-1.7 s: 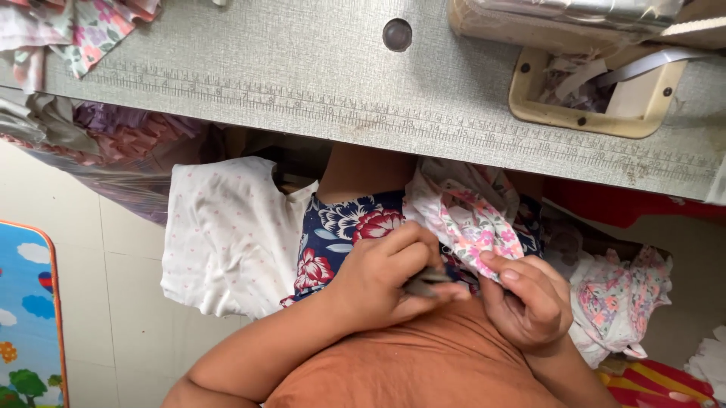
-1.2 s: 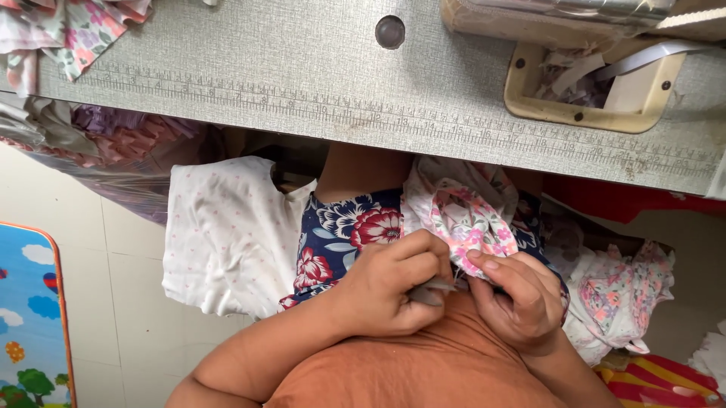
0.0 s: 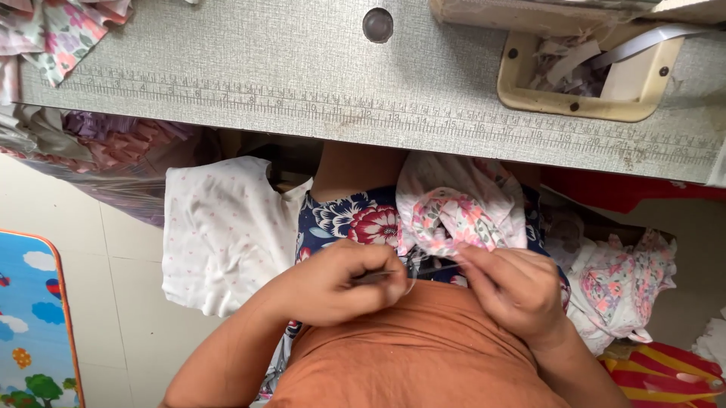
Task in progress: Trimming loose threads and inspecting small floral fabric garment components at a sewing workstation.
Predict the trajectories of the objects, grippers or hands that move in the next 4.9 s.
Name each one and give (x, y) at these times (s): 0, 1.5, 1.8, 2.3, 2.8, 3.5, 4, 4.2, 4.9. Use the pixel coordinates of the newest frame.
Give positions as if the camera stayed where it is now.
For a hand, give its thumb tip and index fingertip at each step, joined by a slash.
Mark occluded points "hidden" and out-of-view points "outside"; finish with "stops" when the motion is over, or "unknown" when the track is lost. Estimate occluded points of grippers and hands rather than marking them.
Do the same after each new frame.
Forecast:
metal thread snips: (372, 277) (310, 286) (307, 283) (411, 299) (414, 313) (399, 294) (406, 302) (409, 309) (414, 281)
left hand: (389, 280)/(389, 281) (347, 317)/(347, 326) (326, 296)/(344, 313) (442, 302)/(457, 261) (441, 306)/(448, 307) (400, 291)/(422, 277) (404, 303)/(430, 287) (404, 308)/(432, 293) (419, 291)/(407, 270)
right hand: (465, 260)/(463, 251) (468, 270)/(466, 256) (489, 266)/(493, 261) (478, 276)/(482, 271) (469, 280)/(473, 269) (438, 287)/(443, 280) (440, 286)/(444, 283) (439, 289)/(451, 303) (440, 282)/(440, 282)

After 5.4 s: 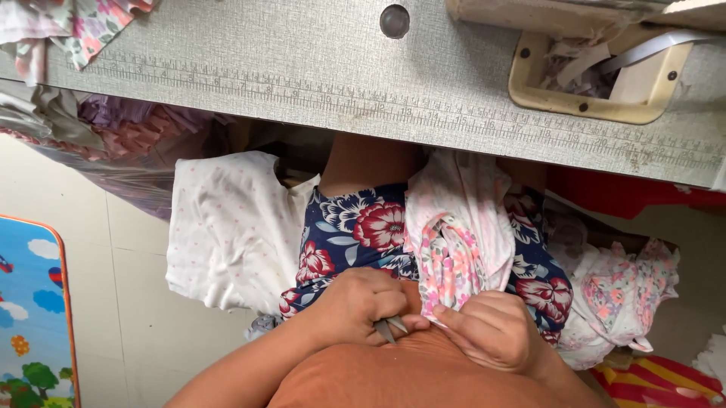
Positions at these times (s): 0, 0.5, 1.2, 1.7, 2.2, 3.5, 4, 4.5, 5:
pink floral fabric piece: (456, 232) (466, 246) (478, 252) (470, 245) (468, 240) (466, 230) (450, 217) (467, 230) (467, 223)
metal thread snips: (388, 328) (357, 331) (308, 301) (249, 255) (385, 281) (342, 266) (367, 275) (367, 258) (371, 267)
left hand: (425, 322)/(385, 316) (390, 302)/(353, 316) (357, 300)/(322, 306) (302, 267)/(290, 274) (416, 277)/(433, 258) (366, 256)/(386, 252) (371, 267)/(407, 260) (409, 251)/(412, 241) (405, 250)/(414, 252)
right hand: (438, 318)/(438, 306) (466, 334)/(466, 326) (502, 328)/(503, 330) (490, 320)/(498, 318) (470, 307)/(472, 302) (532, 292)/(529, 280) (474, 295)/(485, 249) (477, 278)/(489, 279) (487, 285)/(500, 289)

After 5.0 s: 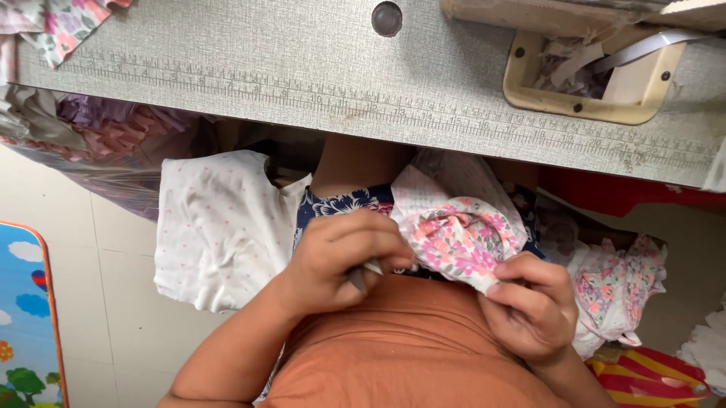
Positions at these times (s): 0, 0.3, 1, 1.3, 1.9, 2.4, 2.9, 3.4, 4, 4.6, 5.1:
metal thread snips: (363, 273) (362, 245) (423, 281) (429, 293) (426, 292) (427, 294) (427, 297) stops
left hand: (397, 255)/(407, 257) (385, 236)/(387, 223) (439, 306)/(447, 258) (444, 314)/(438, 273) (442, 310)/(435, 270) (441, 307)/(434, 272) (441, 308)/(434, 273) (433, 308)/(428, 278) (430, 320)/(435, 285) (435, 310)/(431, 277) (435, 309)/(428, 277)
right hand: (480, 286)/(493, 291) (488, 286)/(503, 300) (472, 293)/(485, 301) (473, 298)/(469, 301) (475, 299)/(468, 301) (468, 298)/(464, 300) (470, 297)/(463, 297) (460, 299)/(456, 299) (468, 307)/(475, 310) (466, 302)/(468, 305) (464, 303)/(465, 305)

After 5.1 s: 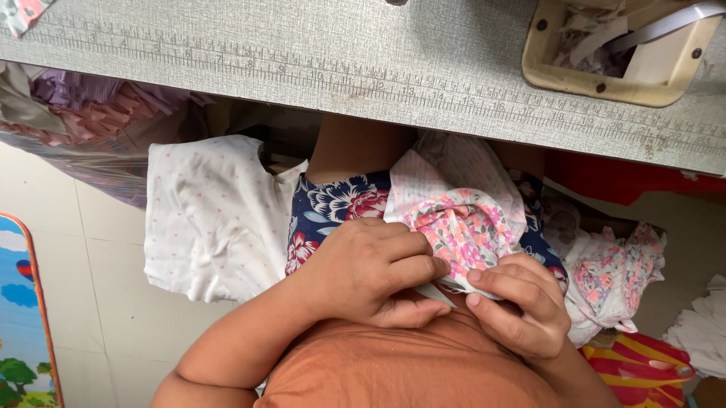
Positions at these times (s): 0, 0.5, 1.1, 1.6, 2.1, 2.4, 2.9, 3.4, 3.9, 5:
pink floral fabric piece: (456, 215) (457, 211) (457, 207) (445, 218) (455, 217) (448, 208) (444, 217) (443, 195) (442, 193) (446, 222)
metal thread snips: (432, 292) (429, 288) (424, 285) (381, 224) (438, 316) (423, 256) (416, 238) (446, 261) (445, 256) (395, 298)
left hand: (446, 303)/(438, 269) (444, 304)/(436, 268) (437, 284)/(443, 269) (417, 233)/(410, 248) (448, 315)/(480, 288) (458, 273)/(466, 224) (447, 256)/(437, 229) (460, 283)/(460, 230) (459, 280)/(457, 226) (422, 303)/(428, 303)
right hand: (474, 295)/(475, 298) (471, 295)/(476, 299) (465, 284)/(482, 277) (481, 277)/(469, 272) (532, 253)/(517, 231) (480, 292)/(494, 244) (487, 300)/(482, 288) (473, 269)/(471, 240) (473, 270)/(474, 241) (505, 336)/(463, 335)

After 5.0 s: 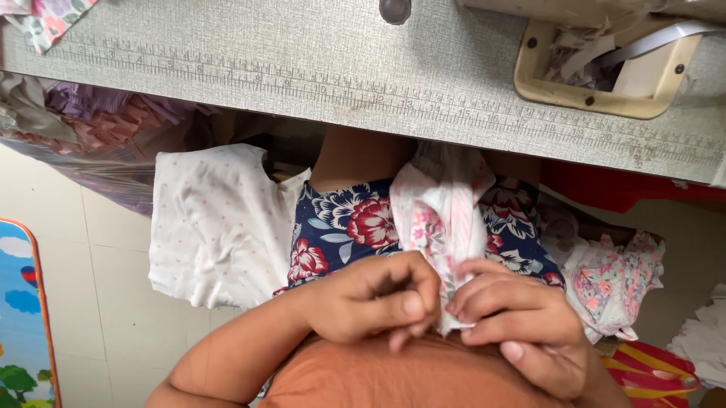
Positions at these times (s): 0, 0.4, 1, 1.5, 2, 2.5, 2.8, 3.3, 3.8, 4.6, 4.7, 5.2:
pink floral fabric piece: (442, 224) (471, 221) (480, 221) (468, 226) (488, 203) (503, 217) (503, 217) (531, 236) (496, 240) outside outside (563, 372)
metal thread snips: (391, 290) (227, 234) (325, 291) (205, 258) outside (318, 279) (460, 272) outside outside stops
left hand: (419, 302)/(425, 302) (289, 259)/(295, 258) (342, 295)/(364, 304) (237, 247)/(268, 262) outside/(1, 243) (314, 202)/(295, 153) (516, 348)/(521, 300) (538, 238)/(521, 222) (534, 269)/(550, 257) outside outside outside/(518, 368)
right hand: (499, 334)/(459, 334) (493, 285)/(497, 265) (506, 280)/(506, 277) (508, 283)/(504, 269) (544, 258)/(554, 242) (548, 237)/(546, 220) (476, 313)/(456, 266) outside (526, 269)/(524, 248) outside outside (684, 372)/(689, 349)

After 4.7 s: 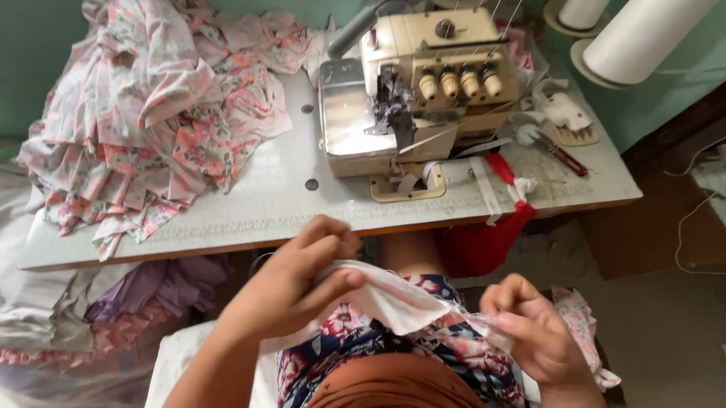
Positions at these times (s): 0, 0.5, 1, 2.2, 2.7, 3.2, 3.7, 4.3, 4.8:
pink floral fabric piece: (391, 298) (414, 281) (360, 332) (328, 298) (284, 133) (251, 168) (229, 149) (237, 149) (243, 142)
left hand: (356, 272)/(360, 261) (388, 300)/(388, 282) (317, 327)/(316, 308) (394, 321)/(378, 341) (281, 72)/(275, 73) (239, 206)/(231, 188) (332, 208)/(341, 193) (315, 194)/(318, 208) (337, 179)/(339, 185)
right hand: (498, 314)/(496, 302) (494, 280)/(478, 262) (475, 282)/(466, 283) (441, 326)/(452, 335) (391, 159)/(408, 183) unknown

